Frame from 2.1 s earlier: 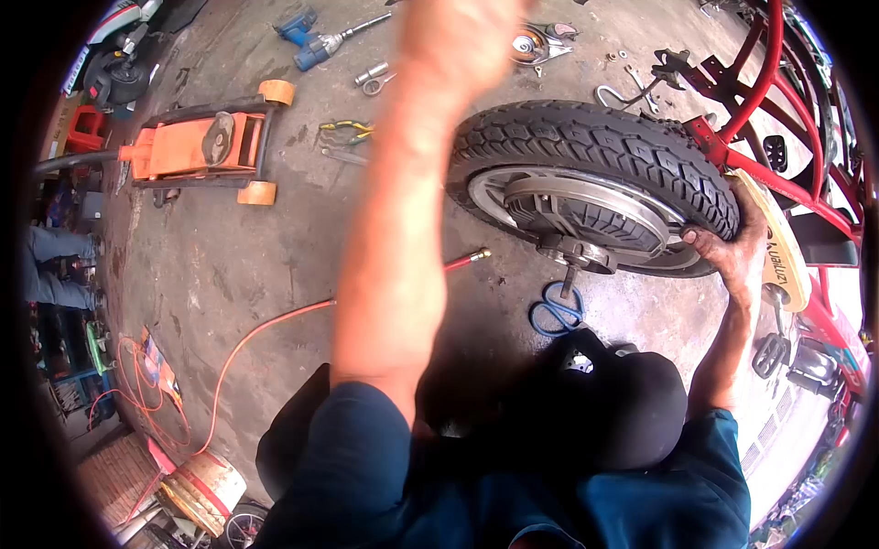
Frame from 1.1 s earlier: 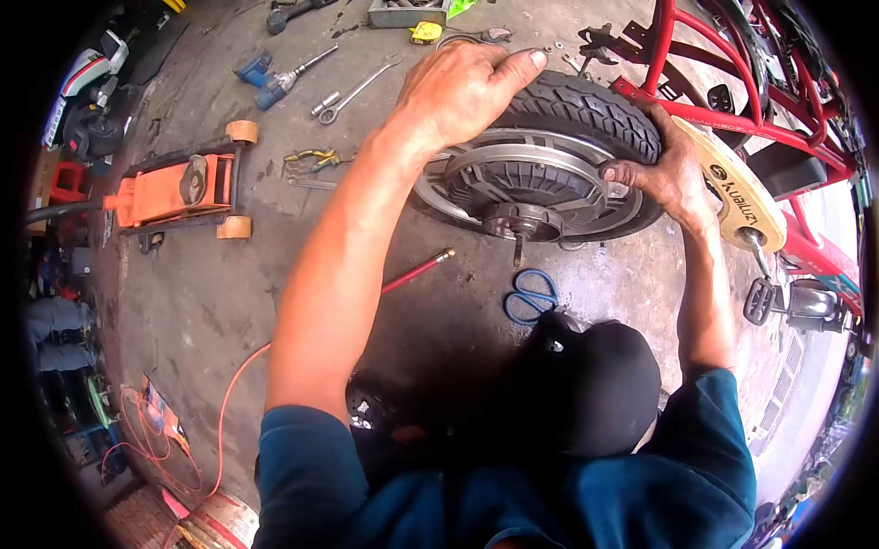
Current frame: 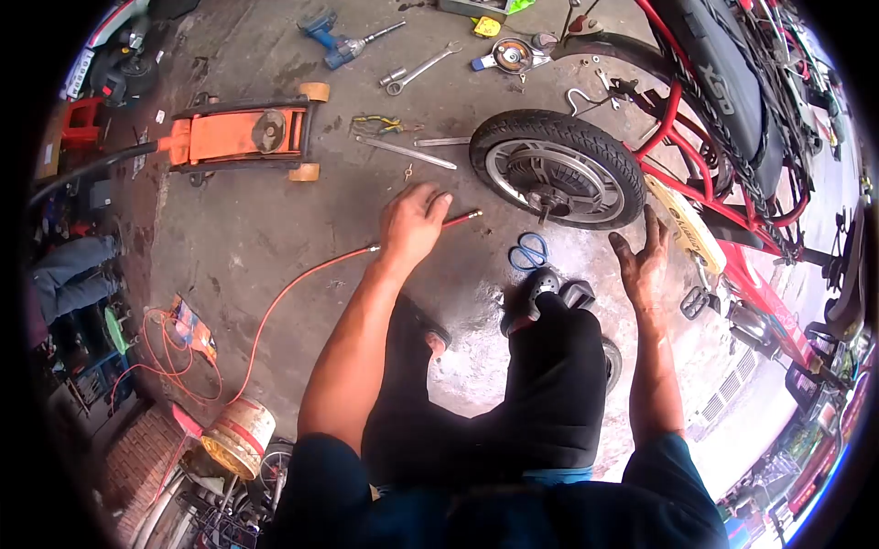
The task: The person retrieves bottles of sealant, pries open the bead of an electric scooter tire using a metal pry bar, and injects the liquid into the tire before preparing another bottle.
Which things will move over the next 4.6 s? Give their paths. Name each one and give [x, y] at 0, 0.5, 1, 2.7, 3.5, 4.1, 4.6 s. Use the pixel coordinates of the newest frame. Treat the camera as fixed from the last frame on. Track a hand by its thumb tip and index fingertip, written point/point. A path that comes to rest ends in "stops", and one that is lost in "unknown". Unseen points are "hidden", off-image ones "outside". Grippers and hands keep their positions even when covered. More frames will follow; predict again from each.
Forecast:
left hand: [445, 196]/[435, 185] [292, 541]/[292, 534] outside outside outside outside outside
right hand: [617, 237]/[650, 204] [657, 328]/[663, 315] [284, 292]/[284, 260] outside outside outside outside

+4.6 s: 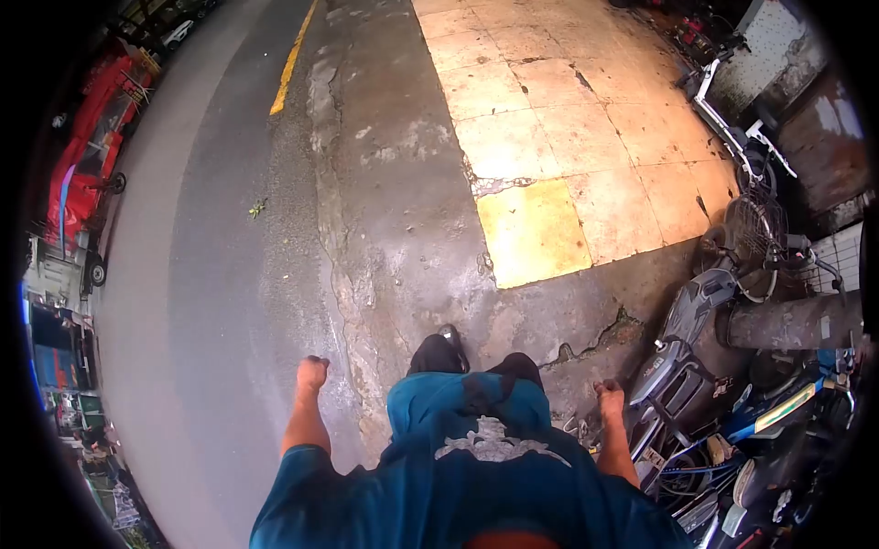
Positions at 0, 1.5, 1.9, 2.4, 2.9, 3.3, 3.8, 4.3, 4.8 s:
left hand: [326, 363]/[321, 363] outside outside outside outside outside outside outside outside
right hand: [595, 385]/[601, 384] [577, 57]/[579, 57] outside outside outside outside outside outside outside

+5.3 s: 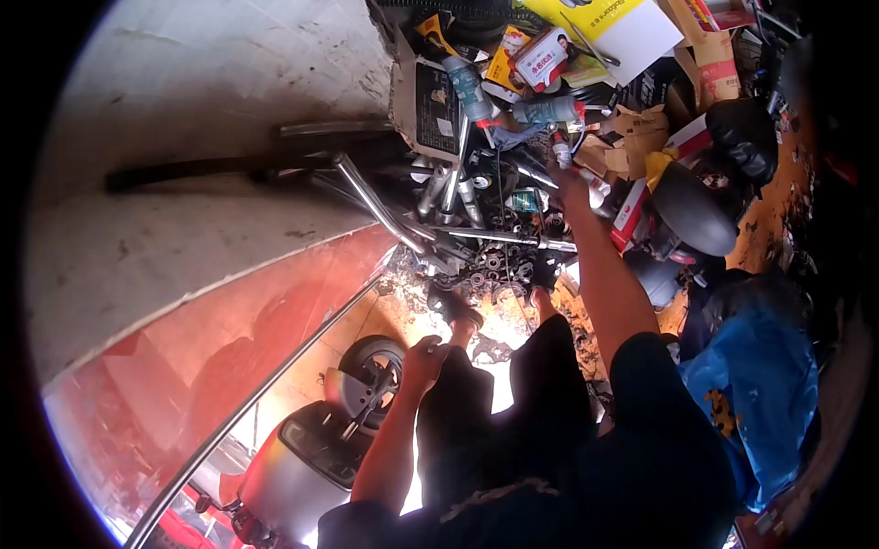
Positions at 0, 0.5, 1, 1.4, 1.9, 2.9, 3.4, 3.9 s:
grey sealant bottle with red nozzle cap: [547, 110] [554, 110] [469, 227] [447, 270] [473, 281] [499, 227] [506, 214] [493, 222]
grey sealant bottle with red nozzle cap: [468, 91] [468, 91] [468, 91] [468, 94] [486, 136] [512, 205] [496, 192] [492, 197]
left hand: [447, 346]/[439, 339] [481, 313]/[474, 304] [491, 247]/[464, 229] [471, 292]/[449, 263] [467, 310]/[482, 278] [501, 246]/[505, 225] [512, 227]/[499, 203] [495, 227]/[492, 209]
right hand: [548, 165]/[550, 174] [564, 99]/[578, 102] [478, 136]/[492, 112] [474, 107]/[479, 97] [510, 282]/[494, 271] [511, 215]/[518, 200] [506, 215]/[515, 186] [493, 218]/[501, 195]

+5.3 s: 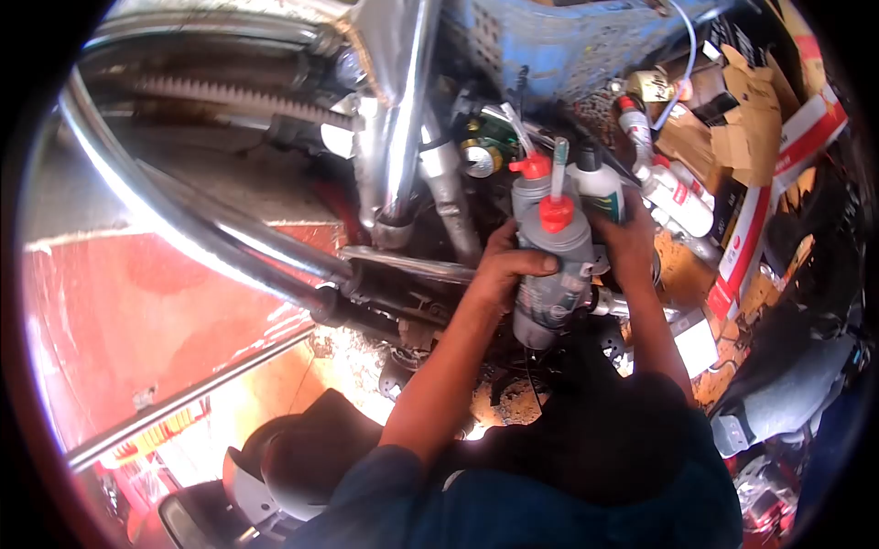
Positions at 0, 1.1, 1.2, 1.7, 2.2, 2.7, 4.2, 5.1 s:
grey sealant bottle with red nozzle cap: [552, 274] [550, 277] [549, 270] [506, 252] [485, 248] [492, 253] [483, 256] [534, 290]
grey sealant bottle with red nozzle cap: [536, 199] [530, 206] [524, 202] [528, 220] [511, 214] [517, 218] [505, 224] [500, 188]
white bottle with green label and black cap: [599, 192] [580, 200] [572, 191] [525, 177] [503, 169] [511, 174] [506, 181] [576, 133]
white bottle with red label, no nozzle: [676, 200] [676, 200] [676, 200] [691, 199] [630, 193] [616, 232] stops
white sealant bottle with red nozzle cap: [636, 129] [636, 129] [636, 129] [636, 129] [636, 129] [636, 129] [671, 166] [732, 104]
left hand: [547, 267]/[548, 213] [553, 267]/[551, 198] [547, 261]/[537, 190] [500, 240]/[488, 184] [476, 235]/[469, 189] [486, 239]/[473, 193] [477, 244]/[462, 193] [505, 257]/[476, 161]
right hand: [589, 211]/[607, 186] [571, 258]/[585, 190] [556, 259]/[579, 181] [643, 199]/[676, 154] [622, 222]/[647, 193] [679, 204]/[709, 175] [673, 166]/[667, 145] [693, 122]/[720, 89]

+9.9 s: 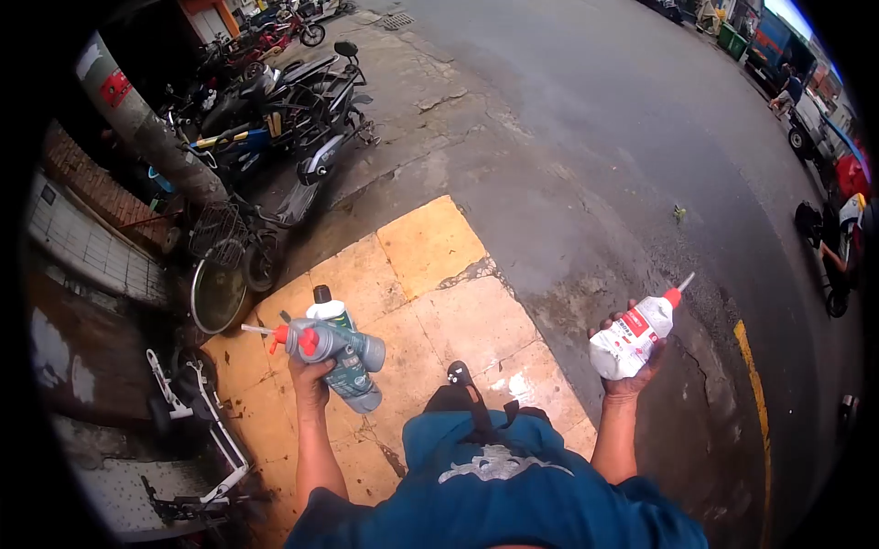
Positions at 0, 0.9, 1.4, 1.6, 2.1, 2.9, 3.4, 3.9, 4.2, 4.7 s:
grey sealant bottle with red nozzle cap: [341, 369] [370, 76] [389, 26] [386, 21] [368, 10] [306, 18] [272, 25] [243, 45] [231, 55] [224, 61]
grey sealant bottle with red nozzle cap: [338, 343] [364, 71] [387, 22] [382, 19] [365, 9] [301, 18] [267, 27] [238, 46] [227, 56] [220, 63]
white bottle with green label and black cap: [328, 314] [364, 63] [386, 18] [381, 16] [365, 7] [298, 18] [264, 27] [234, 47] [224, 57] [220, 63]
white sealant bottle with red nozzle cap: [632, 338] [502, 42] [480, 27] [441, 6] outside outside [314, 6] [268, 21] [260, 29] [247, 39]
left hand: [330, 365]/[316, 328] [368, 72]/[358, 69] [388, 24]/[381, 22] [383, 19]/[375, 20] [366, 9]/[361, 10] [305, 16]/[297, 20] [271, 25]/[265, 28] [241, 44]/[236, 48] [230, 55]/[225, 58] [224, 61]/[219, 64]
right hand: [668, 341]/[636, 302] [508, 33]/[504, 40] [480, 21]/[483, 26] [442, 1]/[442, 7] outside outside [311, 5]/[316, 4] [266, 20]/[269, 19] [258, 28]/[262, 26] [245, 38]/[249, 36]

